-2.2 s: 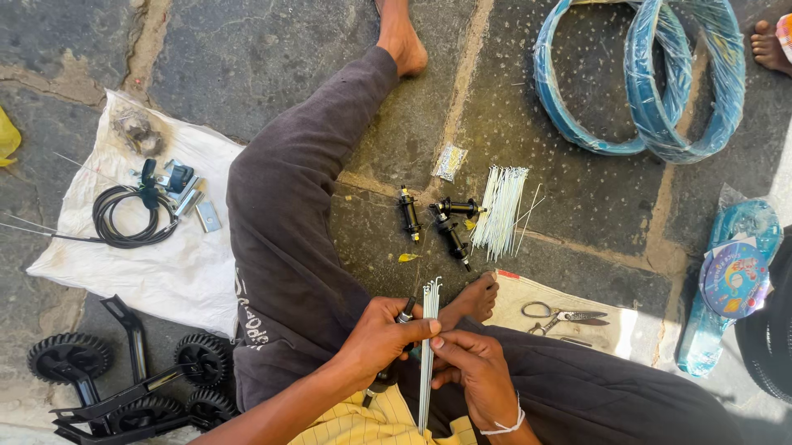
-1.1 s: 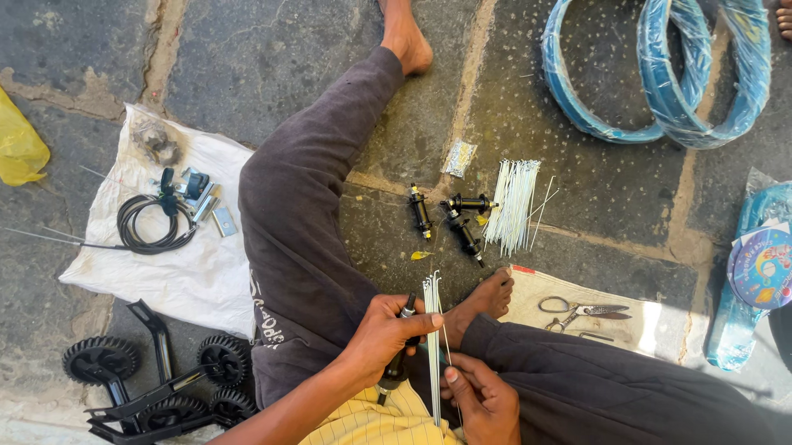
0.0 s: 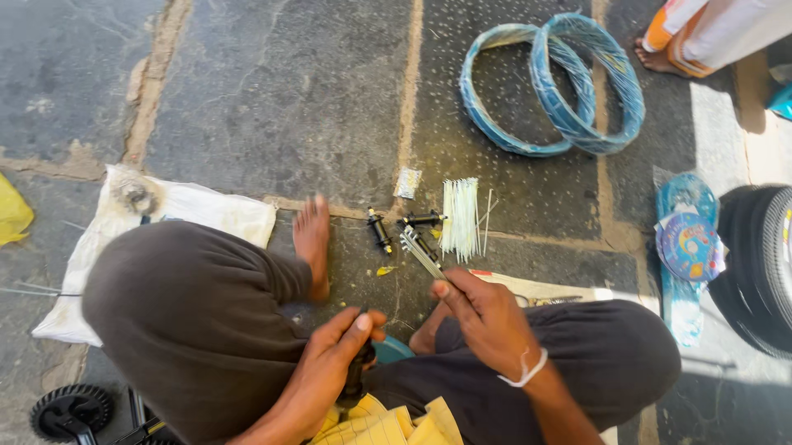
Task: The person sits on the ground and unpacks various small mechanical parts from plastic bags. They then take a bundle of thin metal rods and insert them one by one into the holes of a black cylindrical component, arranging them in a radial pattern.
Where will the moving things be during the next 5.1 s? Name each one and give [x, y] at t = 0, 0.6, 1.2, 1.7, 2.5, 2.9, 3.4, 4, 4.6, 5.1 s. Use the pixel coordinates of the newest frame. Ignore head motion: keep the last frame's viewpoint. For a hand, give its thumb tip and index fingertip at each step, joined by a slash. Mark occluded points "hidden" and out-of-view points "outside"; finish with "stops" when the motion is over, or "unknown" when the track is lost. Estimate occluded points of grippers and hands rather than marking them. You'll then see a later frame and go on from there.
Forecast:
black wheel hub: [356, 365] [455, 102] [446, 100] [449, 118] [447, 116] [451, 117] [447, 102] [457, 110] [454, 108] [463, 118]
bundle of metal spokes: [431, 265] [627, 77] [612, 62] [563, 62] [574, 70] [577, 64] [583, 63] [573, 58] [585, 56] [551, 73]
left hand: [367, 316]/[383, 322] [482, 92]/[481, 83] [473, 90]/[469, 88] [473, 117]/[473, 104] [469, 115]/[470, 102] [474, 118]/[476, 108] [471, 99]/[468, 89] [482, 112]/[478, 103] [474, 104]/[473, 95] [483, 117]/[483, 108]
right hand: [450, 272]/[440, 279] [600, 63]/[601, 54] [573, 56]/[582, 58] [522, 68]/[534, 61] [528, 70]/[530, 61] [538, 61]/[544, 54] [543, 59]/[554, 55] [528, 63]/[542, 58] [538, 60]/[548, 56] [512, 82]/[520, 77]

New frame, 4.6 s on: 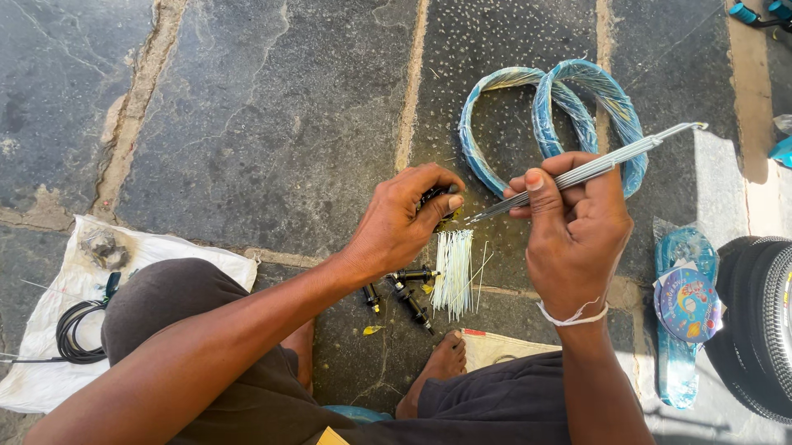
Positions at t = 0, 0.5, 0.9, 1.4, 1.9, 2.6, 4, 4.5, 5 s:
black wheel hub: [437, 201] [447, 214] [434, 204] [442, 207] [455, 206] [445, 210] [453, 212] [459, 220] [452, 209]
bundle of metal spokes: [584, 172] [546, 183] [588, 185] [576, 178] [491, 197] [560, 180] [557, 194] [539, 184] [579, 212]
left hand: [459, 201]/[458, 188] [469, 216]/[469, 204] [457, 201]/[457, 187] [468, 209]/[467, 197] [462, 206]/[470, 196] [474, 215]/[473, 202] [468, 220]/[471, 206] [471, 227]/[478, 213] [463, 213]/[466, 199]
right hand: [532, 170]/[542, 165] [502, 188]/[511, 182] [536, 176]/[552, 171] [528, 177]/[539, 172] [491, 216]/[496, 206] [516, 176]/[530, 172] [532, 181]/[547, 176] [508, 176]/[523, 172] [537, 199]/[552, 200]

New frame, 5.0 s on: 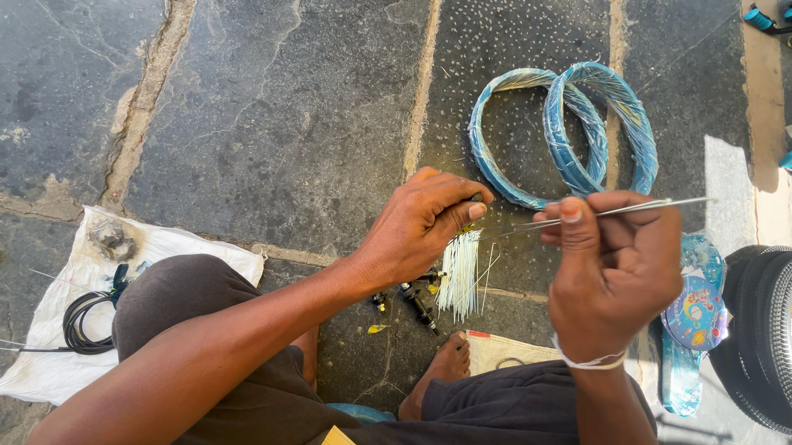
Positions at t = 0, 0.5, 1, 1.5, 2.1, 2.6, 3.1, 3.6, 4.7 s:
black wheel hub: [471, 205] [472, 192] [473, 196] [472, 198] [445, 175] [448, 185] [451, 184] [450, 185] [453, 170]
bundle of metal spokes: [606, 214] [562, 239] [540, 223] [557, 229] hidden hidden hidden hidden hidden
small bundle of metal spokes: hidden hidden hidden hidden hidden hidden [604, 165] [574, 212] [558, 212]
left hand: [483, 210]/[486, 196] [482, 200]/[484, 185] [486, 205]/[485, 190] [485, 207]/[486, 192] [467, 183]/[463, 170] [480, 189]/[478, 166] [482, 187]/[480, 168] [478, 193]/[480, 169] [469, 178]/[475, 158]
right hand: [562, 199]/[578, 200] [535, 227]/[561, 222] [503, 235]/[519, 228] [517, 214]/[536, 207] [482, 246]/[492, 260] [466, 262]/[474, 262] [569, 163]/[579, 159] [524, 208]/[557, 202] [509, 214]/[520, 209]

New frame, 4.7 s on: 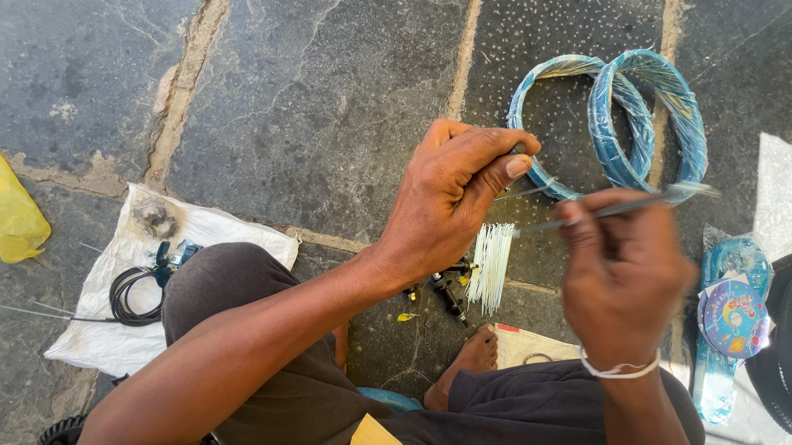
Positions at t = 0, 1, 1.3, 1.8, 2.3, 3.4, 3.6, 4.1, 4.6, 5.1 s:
black wheel hub: [507, 158] [502, 164] [504, 180] [506, 187] [510, 181] [518, 182] [519, 183] [505, 194] [504, 171] [505, 156]
small bundle of metal spokes: [619, 209] [666, 228] [671, 228] [672, 219] [623, 197] [640, 230] [635, 232] hidden hidden hidden
left hand: [526, 168]/[532, 146] [523, 163]/[522, 152] [547, 188]/[538, 172] [553, 202]/[545, 183] [546, 193]/[539, 178] [534, 193]/[545, 170] [533, 195]/[546, 175] [523, 185]/[531, 182] [515, 167]/[507, 154] [550, 158]/[548, 141]
right hand: [562, 208]/[575, 203] [633, 194]/[660, 207] [623, 198]/[653, 213] [619, 191]/[644, 202] [559, 211]/[563, 206] [602, 210]/[576, 204] [587, 209]/[565, 203] [558, 209]/[562, 199] [494, 263]/[501, 261] [517, 242]/[518, 239]

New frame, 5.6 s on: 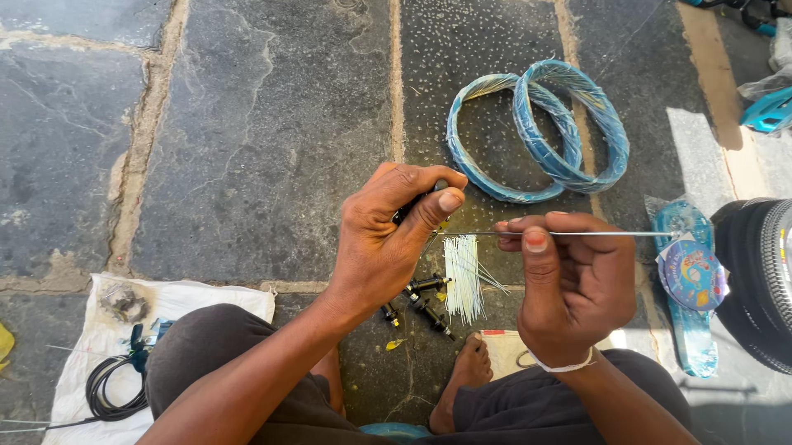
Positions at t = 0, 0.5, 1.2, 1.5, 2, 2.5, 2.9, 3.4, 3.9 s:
black wheel hub: [418, 205] [426, 219] [444, 223] [450, 225] [429, 225] [414, 218] [440, 239] [414, 251] [428, 268]
bundle of metal spokes: hidden hidden hidden hidden [452, 260] [453, 245] [496, 244] [461, 267] [340, 171]
single metal spoke: [575, 234] [547, 222] hidden hidden hidden hidden hidden hidden hidden
left hand: [457, 202]/[459, 185] [460, 212]/[461, 195] [461, 212]/[464, 192] [457, 210]/[457, 195] [435, 193]/[439, 181] [415, 175]/[422, 168] [426, 170]/[447, 176] [481, 234]/[479, 238] [371, 165]/[431, 199]
right hand: [537, 228]/[556, 211] [512, 226]/[524, 215] [436, 254]/[463, 188] [440, 244]/[459, 193] [439, 278]/[442, 232] [470, 288]/[472, 256] [580, 280]/[549, 237] [494, 239]/[483, 227] [458, 274]/[441, 259]

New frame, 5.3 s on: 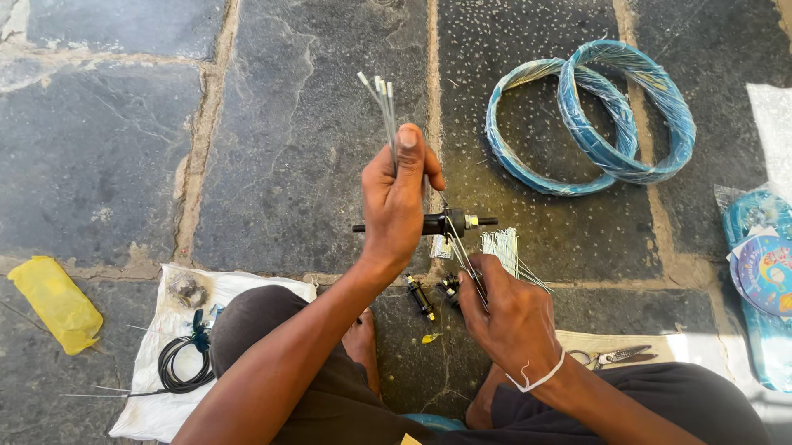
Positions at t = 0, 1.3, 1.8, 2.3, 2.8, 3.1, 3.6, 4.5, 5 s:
black wheel hub: [431, 224] [420, 216] [419, 224] [432, 222] [434, 238] [413, 195] [401, 174] [397, 256] [422, 259]
bundle of metal spokes: [392, 138] [362, 137] [364, 139] [415, 152] [413, 154] [353, 141] [341, 150] [345, 156] [362, 154]
bundle of metal spokes: hidden hidden hidden hidden hidden hidden hidden [574, 192] [530, 289]
left hand: [405, 140]/[435, 175] [368, 123]/[406, 170] [373, 127]/[409, 173] [426, 147]/[444, 191] [433, 165]/[437, 179] [382, 139]/[400, 178] [363, 139]/[383, 181] [349, 142]/[376, 197] [362, 137]/[384, 204]
right hand: [463, 280]/[474, 272] [443, 249]/[447, 249] [440, 259]/[455, 269] [495, 263]/[465, 267] [531, 149]/[529, 161] [496, 266]/[510, 253] [504, 255]/[508, 257] [560, 196]/[552, 181] [534, 300]/[530, 274]

